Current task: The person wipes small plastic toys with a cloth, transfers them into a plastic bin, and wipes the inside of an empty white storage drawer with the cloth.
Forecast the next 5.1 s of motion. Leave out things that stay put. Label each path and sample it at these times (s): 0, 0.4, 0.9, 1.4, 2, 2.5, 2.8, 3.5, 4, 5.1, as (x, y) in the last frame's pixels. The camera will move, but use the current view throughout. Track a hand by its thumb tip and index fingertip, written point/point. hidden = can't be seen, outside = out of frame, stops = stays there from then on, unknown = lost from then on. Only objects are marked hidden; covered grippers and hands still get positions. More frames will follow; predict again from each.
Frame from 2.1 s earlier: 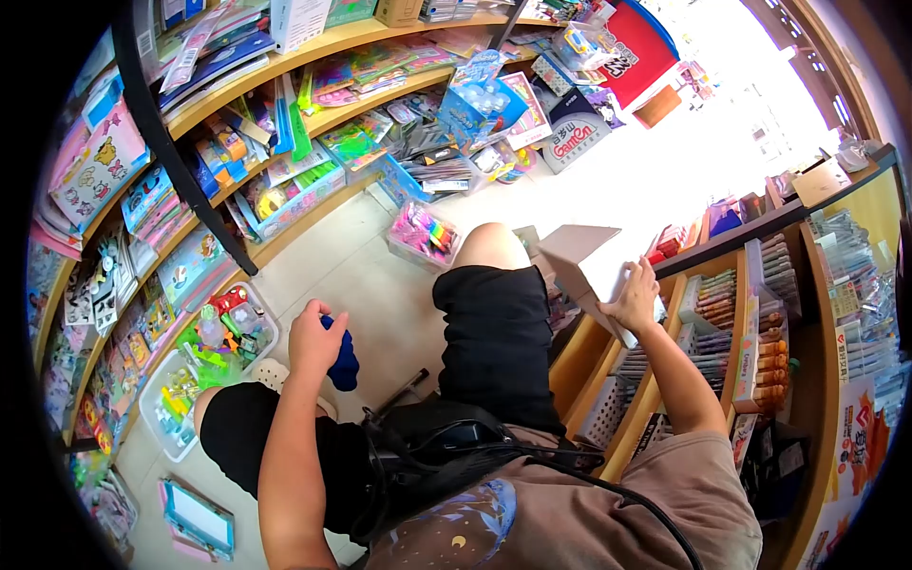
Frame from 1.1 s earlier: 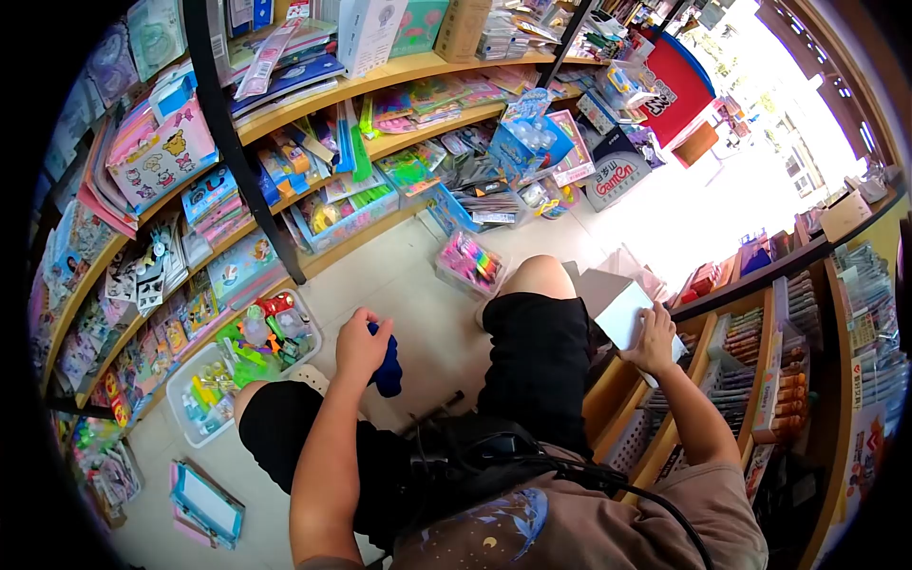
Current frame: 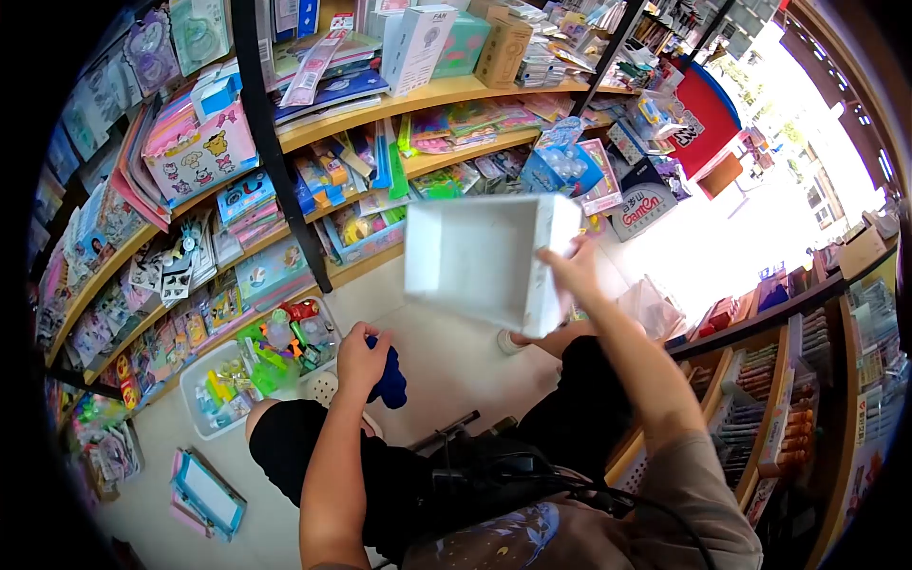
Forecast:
white storage drawer: (487, 262) (439, 362) (449, 349) (449, 349) (447, 353) (432, 363) (432, 333) (446, 309) (450, 320) (481, 285)
blue cloth: (388, 375) (380, 375) (398, 354) (490, 331) (375, 354) (361, 347) (362, 351) (354, 354) (354, 353) (364, 343)
left hand: (389, 334)/(373, 336) (374, 332)/(360, 337) (364, 312)/(377, 319) (353, 323)/(363, 332) (350, 332)/(358, 333) (337, 327)/(345, 326) (332, 332)/(339, 330) (325, 336)/(336, 327) (323, 335)/(335, 328) (336, 325)/(345, 320)
right hand: (542, 253)/(574, 240) (497, 347)/(509, 348) (441, 332)/(439, 323) (496, 298)/(492, 297) (475, 355)/(496, 354) (483, 390)/(497, 390) (482, 373)/(496, 366) (491, 358)/(511, 355) (494, 357)/(504, 357) (524, 286)/(538, 263)

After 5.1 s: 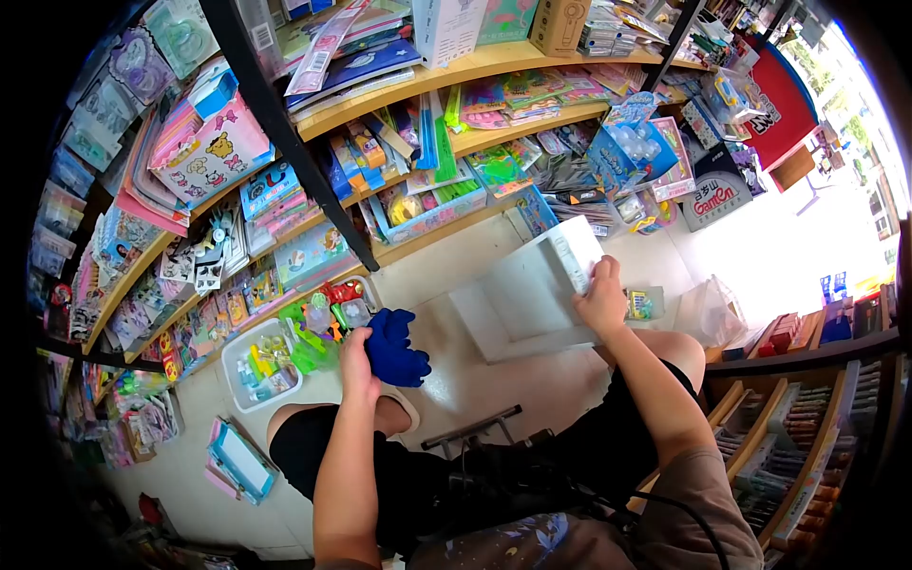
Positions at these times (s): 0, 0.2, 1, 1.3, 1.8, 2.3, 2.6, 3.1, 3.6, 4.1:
white storage drawer: (530, 292) (529, 294) (558, 271) (685, 211) (728, 337) (688, 374) (689, 371) (701, 377) (698, 377) (740, 340)
blue cloth: (395, 349) (394, 350) (402, 348) (406, 348) (410, 360) (401, 359) (400, 361) stops
right hand: (580, 294)/(598, 269) (568, 306)/(587, 280) (604, 272)/(638, 247) (717, 247)/(758, 221) (709, 387)/(744, 355) (678, 429)/(708, 395) (681, 425)/(714, 395) (688, 425)/(724, 397) (686, 427)/(717, 396) (762, 372)/(793, 376)

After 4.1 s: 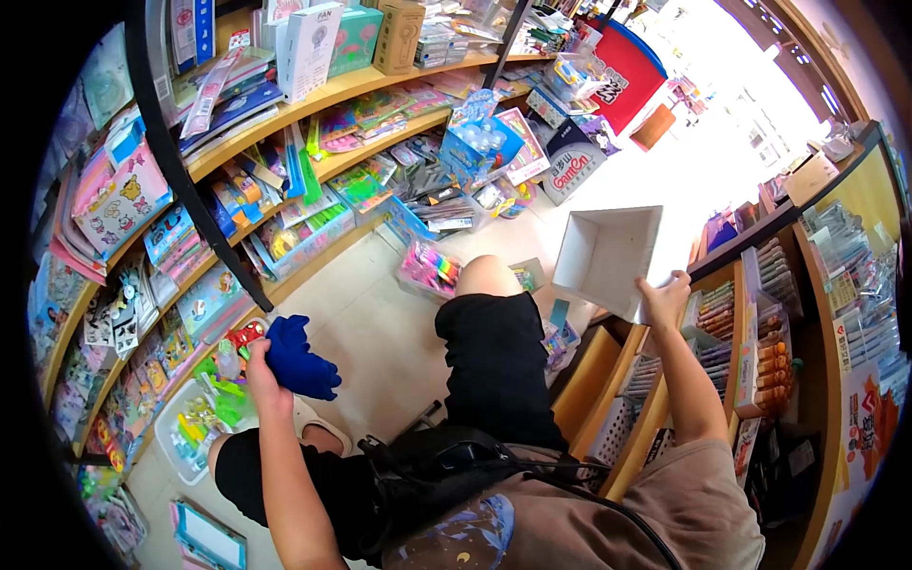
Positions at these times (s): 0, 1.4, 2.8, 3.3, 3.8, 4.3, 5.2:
white storage drawer: (610, 261) (344, 242) (326, 308) (304, 306) (353, 316) (384, 307) (379, 296)
blue cloth: (299, 359) (331, 357) (450, 332) (473, 304) (334, 293) (355, 290) (385, 355)
left hand: (265, 341)/(278, 328) (299, 337)/(302, 338) (314, 351)/(320, 352) (302, 362)/(303, 364) (326, 361)/(325, 366) (349, 364)/(342, 361) (349, 358)/(344, 359)
right hand: (642, 279)/(678, 273) (461, 279)/(440, 275) (411, 348)/(429, 316) (492, 251)/(497, 250) (363, 248)/(364, 239) (337, 287)/(356, 244) (386, 358)/(368, 352)

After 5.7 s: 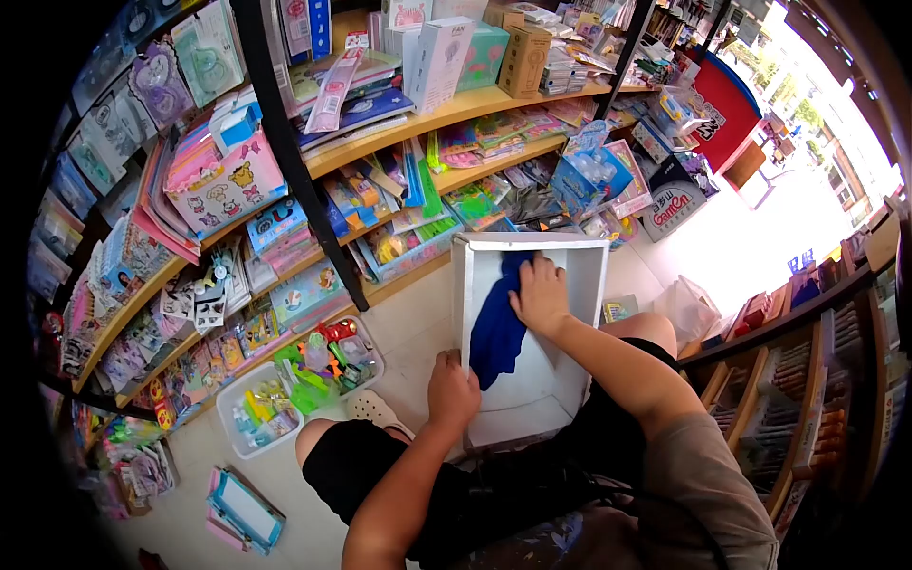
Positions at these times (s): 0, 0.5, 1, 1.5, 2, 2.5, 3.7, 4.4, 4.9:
white storage drawer: (526, 339) (504, 339) (503, 334) (531, 352) (467, 328) (436, 304) (452, 317) (601, 216) (698, 318)
blue cloth: (500, 322) (502, 404) (474, 390) (501, 313) (582, 285) (562, 365) (468, 404) (479, 387) (465, 396)
left hand: (468, 367)/(463, 356) (457, 379)/(451, 375) (454, 379)/(446, 369) (468, 381)/(463, 365) (429, 361)/(418, 362) (418, 354)/(424, 357) (443, 368)/(449, 371) (453, 350)/(467, 360) (437, 361)/(447, 370)
right hand: (514, 292)/(526, 264) (505, 397)/(527, 396) (474, 371)/(481, 379) (536, 277)/(525, 277) (632, 251)/(614, 251) (566, 338)/(561, 342) (574, 320)/(570, 310) (677, 244)/(705, 226) (713, 349)/(745, 318)

